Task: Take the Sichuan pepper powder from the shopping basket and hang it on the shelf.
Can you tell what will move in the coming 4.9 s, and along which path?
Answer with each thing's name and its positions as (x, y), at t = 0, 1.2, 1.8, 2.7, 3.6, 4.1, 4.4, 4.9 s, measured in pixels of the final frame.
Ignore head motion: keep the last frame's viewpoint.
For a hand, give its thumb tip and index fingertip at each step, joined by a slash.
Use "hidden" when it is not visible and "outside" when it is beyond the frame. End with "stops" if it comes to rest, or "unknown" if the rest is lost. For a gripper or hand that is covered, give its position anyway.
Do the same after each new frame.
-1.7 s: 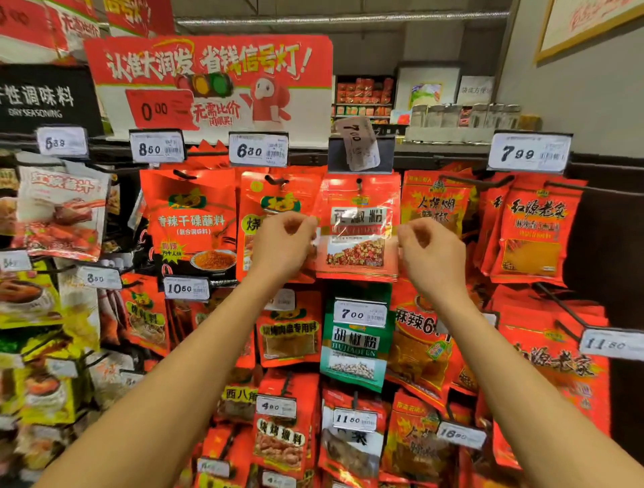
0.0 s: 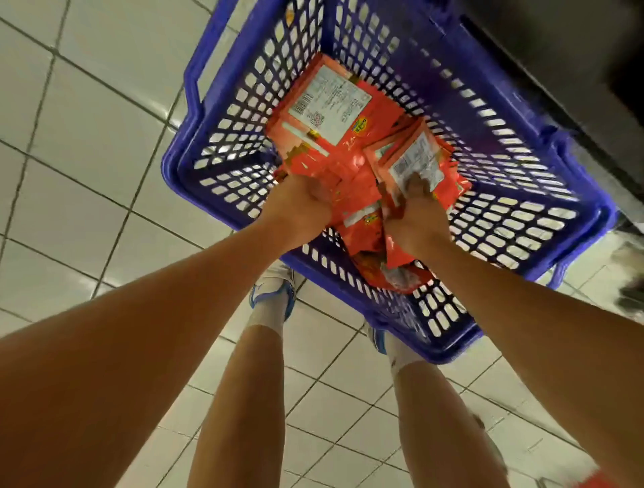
red Sichuan pepper powder packet: (411, 176) (407, 215) (420, 200) hidden hidden hidden hidden hidden
red Sichuan pepper powder packet: hidden (355, 191) (360, 154) hidden hidden hidden hidden hidden
left hand: (321, 210)/(326, 210) (334, 204)/(347, 192) (334, 179)/(353, 164) unknown
right hand: (386, 208)/(416, 171) (402, 255)/(426, 192) (443, 237)/(431, 212) unknown

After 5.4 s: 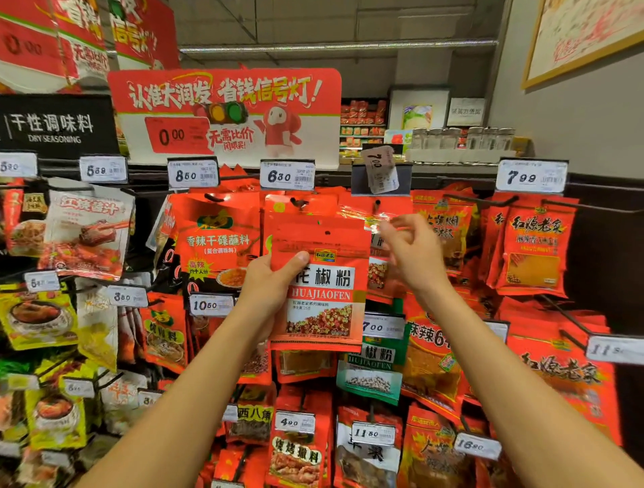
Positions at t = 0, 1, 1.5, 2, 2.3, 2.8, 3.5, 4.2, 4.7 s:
red Sichuan pepper powder packet: (320, 287) (369, 255) (368, 254) (378, 249) (378, 249) hidden hidden hidden hidden
red Sichuan pepper powder packet: hidden (279, 271) (281, 279) (307, 276) (368, 275) (374, 255) (371, 250) hidden hidden
left hand: (306, 254)/(309, 261) (260, 239)/(273, 254) (264, 244)/(277, 257) (292, 240)/(293, 261) (351, 246)/(353, 248) (352, 201)/(351, 221) (352, 228)/(335, 232) outside outside
right hand: (378, 221)/(387, 225) (380, 204)/(383, 207) (375, 204)/(381, 204) (403, 206)/(416, 201) (380, 213)/(379, 227) (394, 199)/(400, 225) (394, 221)/(408, 229) outside outside

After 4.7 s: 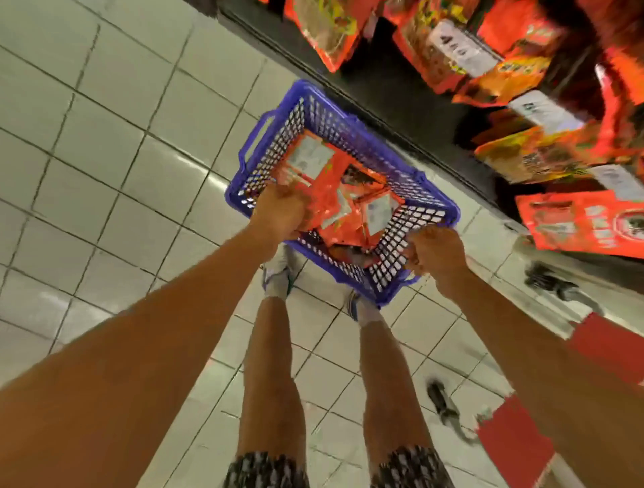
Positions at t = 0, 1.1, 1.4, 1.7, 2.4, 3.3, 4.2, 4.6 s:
red Sichuan pepper powder packet: hidden hidden hidden hidden (345, 228) (397, 159) hidden hidden
red Sichuan pepper powder packet: hidden (363, 227) (348, 237) (315, 196) (317, 197) (323, 167) hidden hidden
left hand: (302, 204)/(306, 204) (339, 228)/(342, 177) (348, 226)/(357, 196) (294, 188)/(294, 190) (313, 189)/(312, 190) (343, 152)/(357, 149) unknown
right hand: (407, 240)/(408, 245) (372, 229)/(364, 219) (351, 235)/(350, 229) (373, 195)/(371, 190) (353, 219)/(353, 216) (431, 120)/(422, 127) unknown

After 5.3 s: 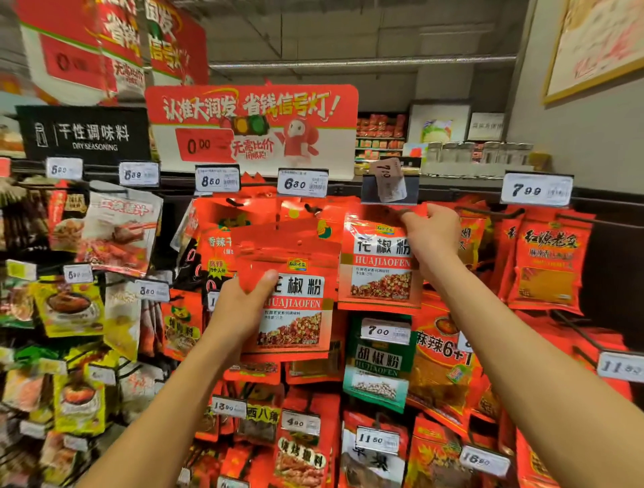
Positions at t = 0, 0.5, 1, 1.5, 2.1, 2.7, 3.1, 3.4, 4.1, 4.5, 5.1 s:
red Sichuan pepper powder packet: (380, 260) (384, 258) (385, 260) (393, 232) hidden hidden hidden hidden hidden hidden hidden
red Sichuan pepper powder packet: (292, 299) (307, 290) (316, 296) (346, 297) (379, 263) (381, 260) (386, 214) hidden hidden hidden hidden
red Sichuan pepper powder packet: hidden hidden hidden hidden (294, 281) (299, 273) (357, 279) (381, 263) stops
left hand: (272, 271)/(281, 281) (290, 262)/(295, 271) (301, 266)/(312, 272) (326, 268)/(326, 273) (282, 261)/(289, 268) (285, 255)/(290, 265) (349, 258)/(353, 265) (361, 213)/(365, 232) (369, 233)/(345, 227) (367, 237)/(345, 220) (371, 246)/(356, 230)
right hand: (401, 212)/(406, 228) (395, 206)/(408, 227) (395, 206)/(403, 225) (393, 232)/(399, 241) (396, 210)/(396, 217) (394, 211)/(405, 230) (395, 221)/(392, 233) (406, 213)/(406, 225) (408, 217)/(420, 226) (400, 223)/(415, 236) (399, 231)/(425, 222)

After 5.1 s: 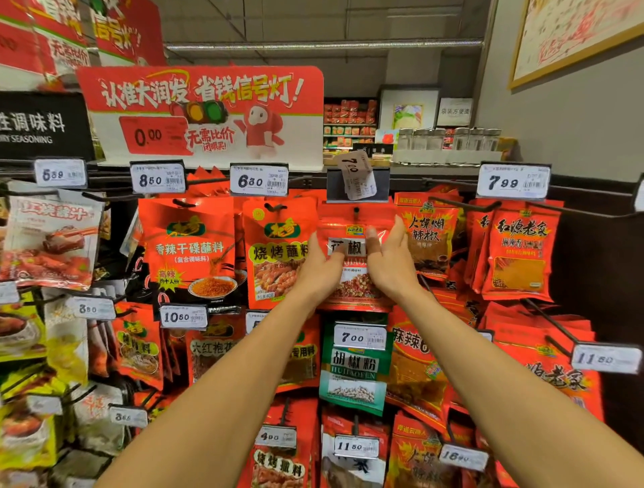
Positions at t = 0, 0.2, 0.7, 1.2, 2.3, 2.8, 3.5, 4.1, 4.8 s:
red Sichuan pepper powder packet: hidden hidden hidden hidden hidden hidden outside outside (308, 367)
left hand: (341, 245)/(325, 227) (325, 253)/(321, 243) (243, 471)/(256, 472) outside outside outside outside outside (227, 333)/(241, 328)
right hand: (370, 227)/(398, 216) (401, 238)/(399, 236) (344, 475)/outside outside outside outside outside outside (334, 307)/(335, 304)

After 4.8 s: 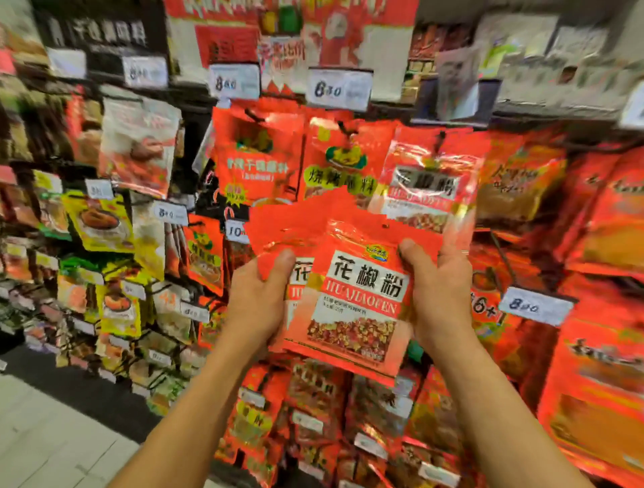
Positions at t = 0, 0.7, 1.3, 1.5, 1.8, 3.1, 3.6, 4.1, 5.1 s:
red Sichuan pepper powder packet: (360, 297) (419, 203) (429, 207) (429, 204) (446, 199) hidden hidden hidden hidden
red Sichuan pepper powder packet: (293, 285) (294, 225) (323, 222) (342, 223) (367, 223) (421, 205) (420, 197) (437, 141) hidden
red Sichuan pepper powder packet: hidden hidden hidden hidden hidden (306, 205) (298, 202) (388, 231) (423, 202)
left hand: (287, 249)/(300, 248) (258, 183)/(266, 203) (292, 174)/(293, 204) (312, 178)/(309, 210) (337, 179)/(339, 204) (274, 163)/(286, 178) (267, 158)/(277, 179) (354, 182)/(359, 202) (308, 173)/(317, 194)
right hand: (398, 242)/(399, 240) (459, 142)/(448, 155) (455, 142)/(457, 169) (446, 143)/(459, 172) (454, 147)/(468, 157) (458, 140)/(468, 153) (446, 139)/(471, 143) (419, 151)/(423, 172) (471, 140)/(492, 143)

